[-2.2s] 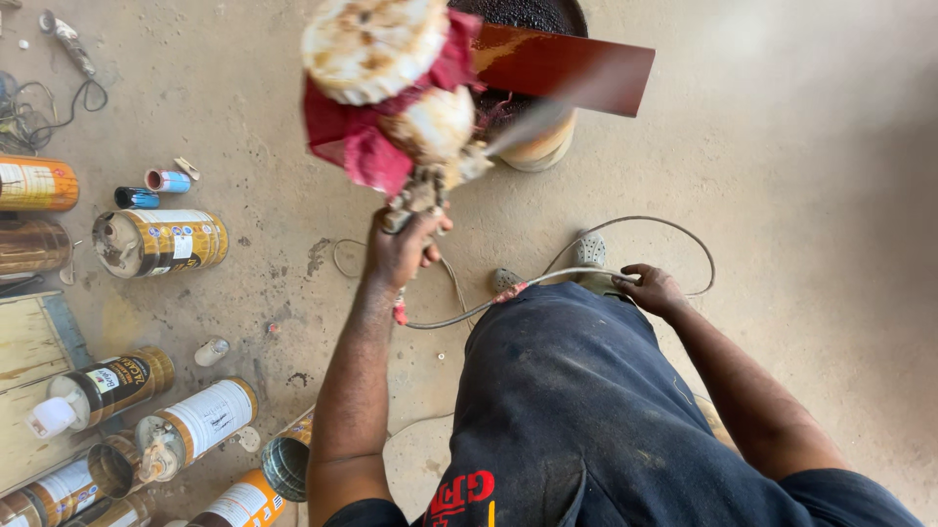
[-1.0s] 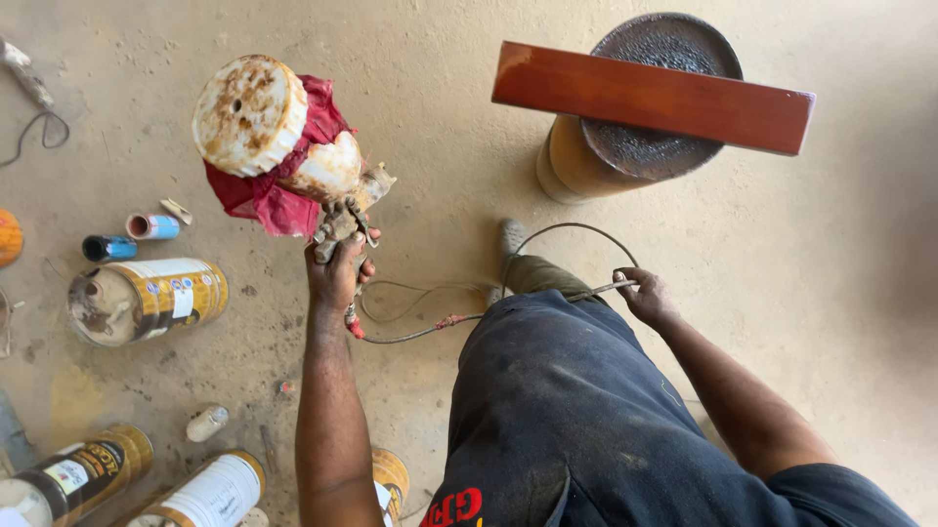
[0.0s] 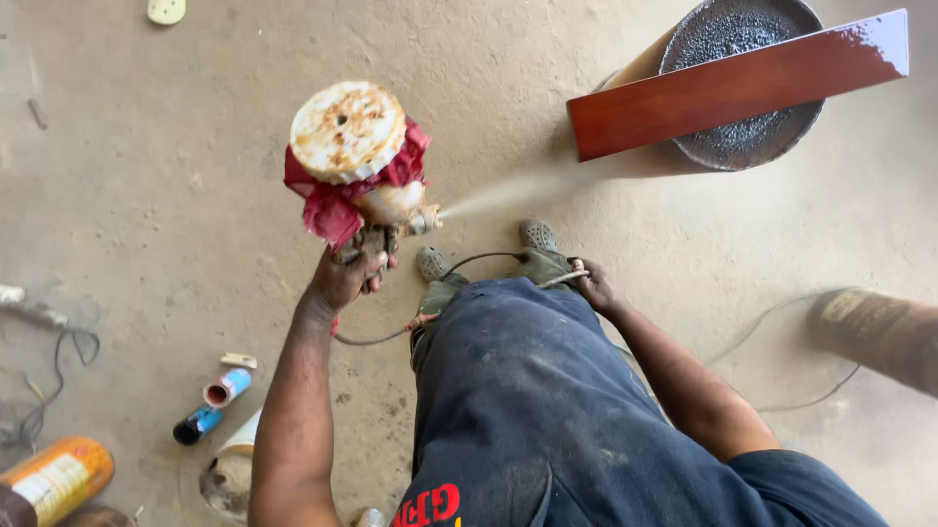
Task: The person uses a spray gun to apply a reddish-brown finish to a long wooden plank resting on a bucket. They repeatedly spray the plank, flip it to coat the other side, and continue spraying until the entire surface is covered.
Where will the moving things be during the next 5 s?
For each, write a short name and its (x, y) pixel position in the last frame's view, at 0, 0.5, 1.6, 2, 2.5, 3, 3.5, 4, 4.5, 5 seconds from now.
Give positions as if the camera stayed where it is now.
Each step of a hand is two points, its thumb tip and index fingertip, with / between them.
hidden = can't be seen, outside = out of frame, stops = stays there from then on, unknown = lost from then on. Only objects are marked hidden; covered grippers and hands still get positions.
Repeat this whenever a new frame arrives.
spray gun with white cup and red cloth: (374, 187) (329, 53) outside outside outside outside outside outside outside outside
thin air hose with red tape: (422, 321) (393, 260) outside outside outside outside outside outside outside outside
left hand: (384, 255)/(387, 245) (339, 139)/(351, 136) outside outside outside outside outside outside outside outside
right hand: (571, 257)/(567, 255) (541, 263)/(536, 256) (554, 156)/(585, 175) (553, 106)/(581, 140) outside outside outside outside outside outside

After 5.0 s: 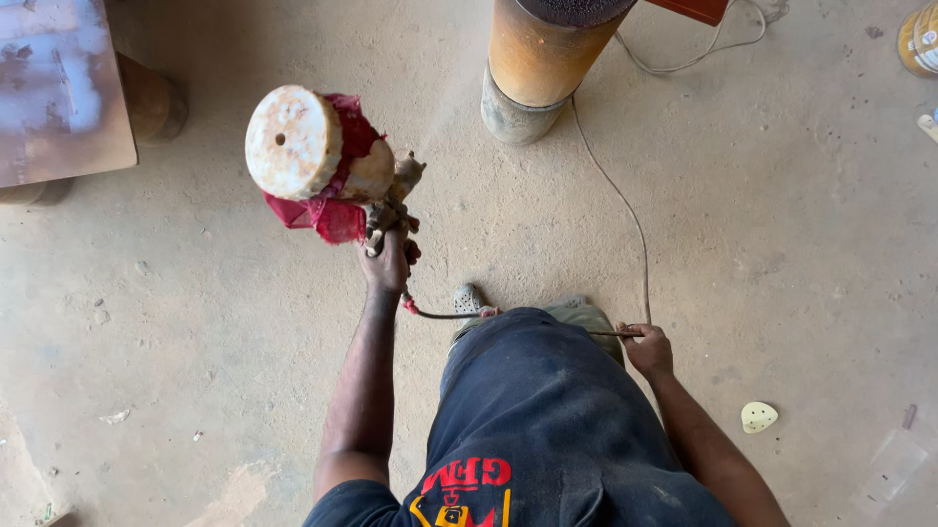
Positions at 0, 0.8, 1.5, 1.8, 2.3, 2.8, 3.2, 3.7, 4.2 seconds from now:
spray gun with white cup and red cloth: (349, 173) (439, 145) (423, 122) (286, 99) (204, 71) (209, 27) outside outside outside
thin air hose with red tape: (487, 313) (504, 298) (504, 292) (465, 274) (426, 202) (470, 131) (503, 125) (467, 102) (447, 91)
left hand: (399, 226)/(402, 217) (475, 199)/(476, 194) (463, 181)/(468, 183) (358, 156)/(360, 155) (292, 129)/(292, 120) (298, 99)/(297, 80) (315, 67)/(314, 55) (309, 50)/(321, 52) (290, 56)/(302, 54)
right hand: (614, 325)/(626, 332) (633, 317)/(643, 325) (626, 304)/(635, 313) (591, 284)/(603, 282) (638, 126)/(624, 137) (727, 78)/(685, 61) (700, 75)/(659, 52) (667, 64)/(629, 30) (636, 47)/(595, 16)

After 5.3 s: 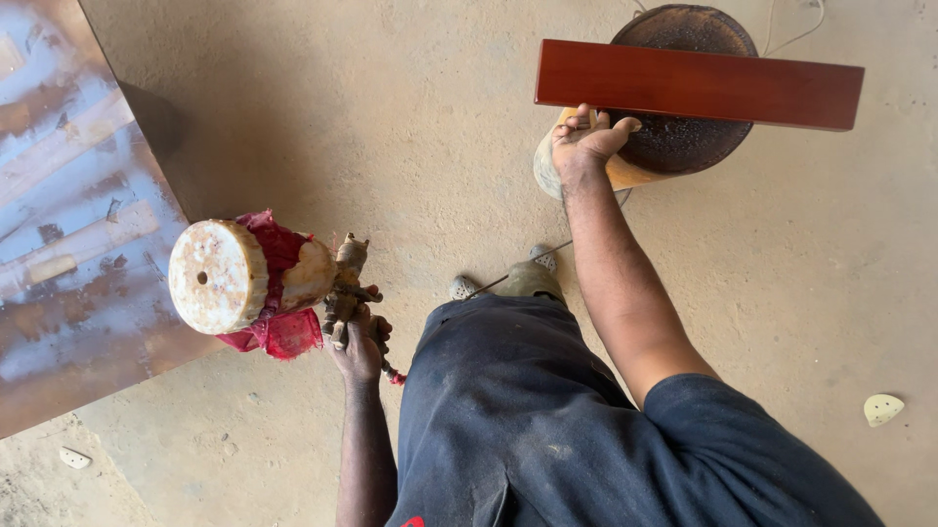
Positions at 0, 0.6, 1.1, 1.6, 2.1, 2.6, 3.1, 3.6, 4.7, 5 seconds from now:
spray gun with white cup and red cloth: (286, 278) (264, 229) (202, 100) outside (237, 37) outside outside outside outside outside
thin air hose with red tape: (498, 281) (471, 222) (420, 198) (337, 222) (252, 226) (340, 243) (341, 235) (313, 195) (442, 69) (395, 55)
left hand: (358, 307)/(357, 295) (333, 265)/(336, 252) (281, 160)/(292, 152) (195, 22)/(238, 12) (232, 111)/(250, 117) (257, 79)/(275, 82) (261, 65)/(276, 66) (243, 8)/(259, 9) outside outside
right hand: (640, 120)/(593, 102) (604, 135)/(558, 103) (556, 165)/(514, 135) (408, 217)/(410, 260) (411, 282)/(405, 314) (429, 289)/(418, 320) (432, 288)/(414, 317) (417, 250)/(408, 276) (448, 241)/(420, 260) (451, 238)/(427, 254)

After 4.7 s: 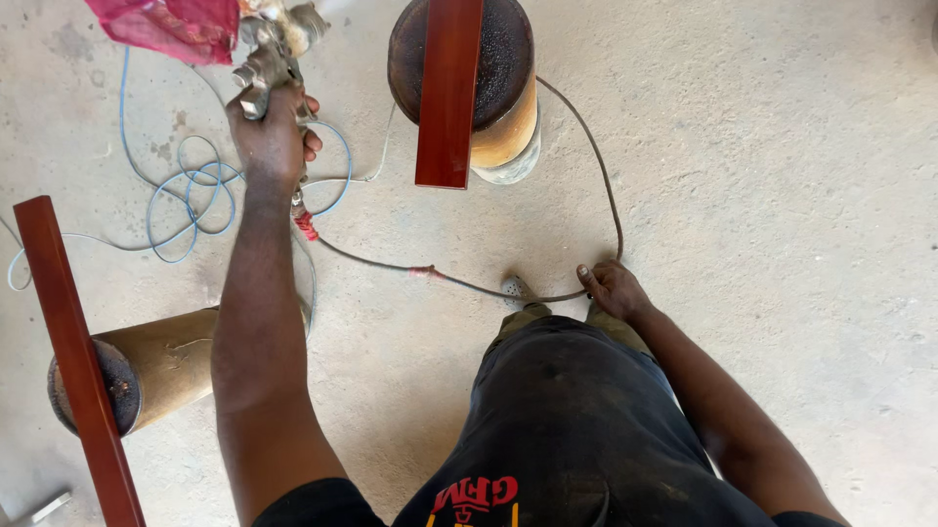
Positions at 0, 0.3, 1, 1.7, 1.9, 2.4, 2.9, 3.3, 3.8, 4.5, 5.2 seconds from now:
spray gun with white cup and red cloth: (242, 22) (203, 71) (185, 302) (280, 3) outside (276, 164) (243, 322) (327, 141) (444, 19) (508, 204) (734, 232)
thin air hose with red tape: (425, 271) (416, 310) (404, 432) (426, 291) (437, 270) (454, 363) (474, 427) (515, 324) (604, 223) (664, 131) (781, 82)
left hand: (293, 86)/(294, 89) (270, 172)/(283, 167) (263, 388)/(273, 373) (322, 103)/(329, 111) (343, 64)/(348, 72) (349, 264)/(350, 257) (342, 387)/(343, 372) (410, 221)/(392, 225) (519, 84)/(517, 80) (569, 166)/(563, 170) (749, 153)/(727, 159)
right hand: (581, 267)/(598, 296) (578, 263)/(592, 289) (537, 302)/(551, 314) (590, 260)/(599, 287) (603, 250)/(609, 281) (602, 259)/(613, 283) (589, 283)/(606, 295) (652, 207)/(665, 235) (728, 68)/(737, 109) outside outside

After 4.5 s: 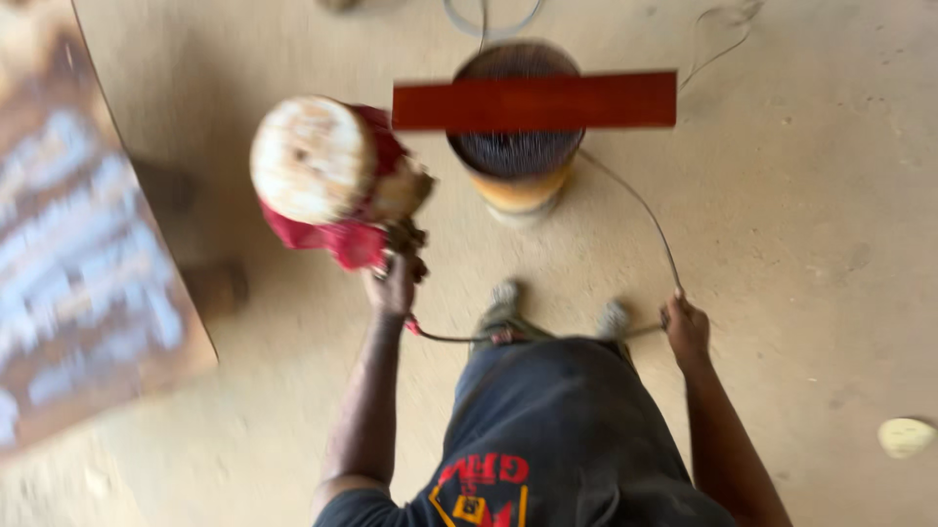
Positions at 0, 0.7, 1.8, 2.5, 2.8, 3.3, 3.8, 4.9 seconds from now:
spray gun with white cup and red cloth: (366, 187) (357, 375) (529, 307) (693, 138) outside outside outside outside
thin air hose with red tape: (501, 337) (538, 425) (595, 418) (863, 258) (918, 126) outside outside outside
left hand: (408, 240)/(410, 237) (431, 387)/(432, 372) (575, 348)/(576, 343) (751, 196)/(742, 188) (795, 47)/(782, 51) outside outside outside
right hand: (676, 291)/(663, 318) (682, 277)/(688, 305) (800, 288)/(791, 318) outside outside outside outside outside

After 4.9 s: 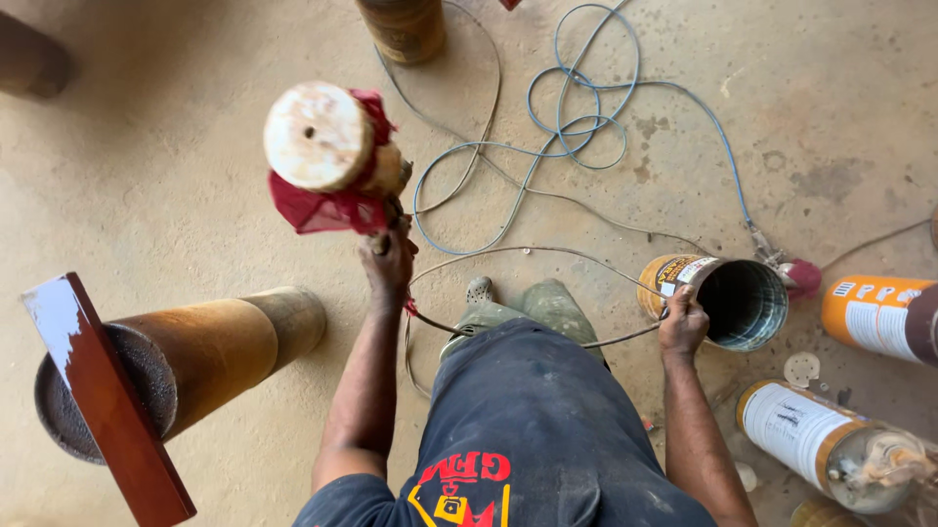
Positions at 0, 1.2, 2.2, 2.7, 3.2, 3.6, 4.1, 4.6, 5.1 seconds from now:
spray gun with white cup and red cloth: (352, 168) outside outside outside outside outside outside outside outside
thin air hose with red tape: (594, 344) (371, 190) (231, 74) (181, 34) (70, 3) outside outside outside outside
left hand: (400, 219)/(406, 221) outside outside outside outside outside outside outside outside
right hand: (686, 285)/(667, 299) (526, 185)/(533, 224) (396, 28)/(398, 76) (353, 10)/(356, 56) outside/(265, 22) outside/(249, 25) outside/(218, 16) outside/(205, 24) outside

